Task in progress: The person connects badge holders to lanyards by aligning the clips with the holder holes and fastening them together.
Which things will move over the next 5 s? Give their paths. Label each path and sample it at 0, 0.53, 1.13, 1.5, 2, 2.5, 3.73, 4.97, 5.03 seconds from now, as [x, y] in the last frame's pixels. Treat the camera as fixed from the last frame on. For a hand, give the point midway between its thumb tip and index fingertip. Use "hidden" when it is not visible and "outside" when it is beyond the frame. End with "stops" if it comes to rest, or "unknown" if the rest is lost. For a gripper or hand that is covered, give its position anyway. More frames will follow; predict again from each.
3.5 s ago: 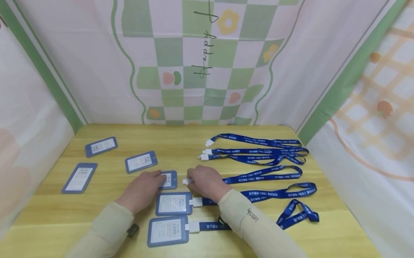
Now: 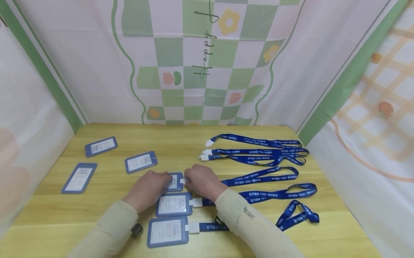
blue lanyard with white clip: [255, 161] [255, 161] [255, 161] [255, 161] [255, 161] [254, 160] [253, 161] [249, 167] [249, 167]
right hand: [194, 183] [195, 182] [200, 184] [200, 184] [208, 170] [212, 158] [207, 161] [203, 165] [203, 165]

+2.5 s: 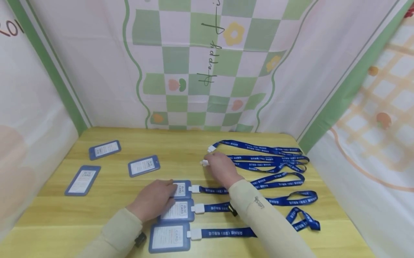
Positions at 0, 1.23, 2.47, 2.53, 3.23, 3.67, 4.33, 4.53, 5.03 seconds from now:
blue lanyard with white clip: [256, 166] [255, 167] [251, 173] stops
right hand: [214, 163] [209, 166] [205, 170] [205, 170] [208, 169] [208, 170] [207, 171] stops

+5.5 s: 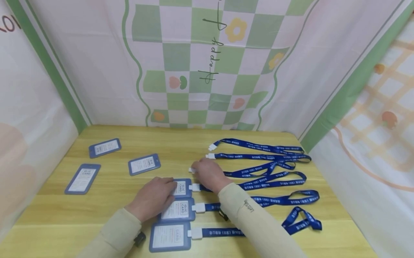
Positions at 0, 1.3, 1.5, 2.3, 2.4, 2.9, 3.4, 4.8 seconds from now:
blue badge holder: [144, 164] [144, 164] [144, 164] [146, 163] [146, 163] [148, 164] [150, 166] [156, 169]
left hand: [185, 190] [171, 178] [166, 172] [160, 165] [160, 166] [161, 167] [162, 169] [167, 171]

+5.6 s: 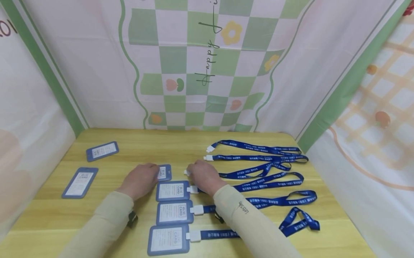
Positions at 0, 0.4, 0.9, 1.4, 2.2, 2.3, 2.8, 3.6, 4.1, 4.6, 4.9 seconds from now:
blue badge holder: [157, 173] [160, 173] [162, 173] [164, 173] [169, 174] stops
left hand: [168, 173] [170, 173] [172, 173] [175, 174] [179, 176] stops

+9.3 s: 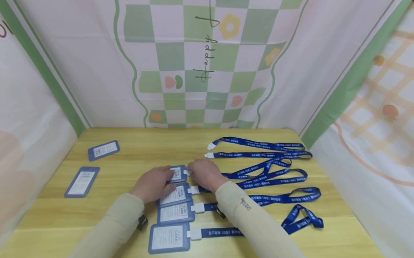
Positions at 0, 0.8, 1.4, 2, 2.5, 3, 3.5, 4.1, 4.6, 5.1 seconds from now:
blue lanyard with white clip: [244, 173] [245, 173] [250, 174] [255, 176] stops
right hand: [198, 172] [209, 176] [223, 177] [228, 177] [225, 176] [224, 165] [220, 161] [218, 163] [217, 162] [217, 165]

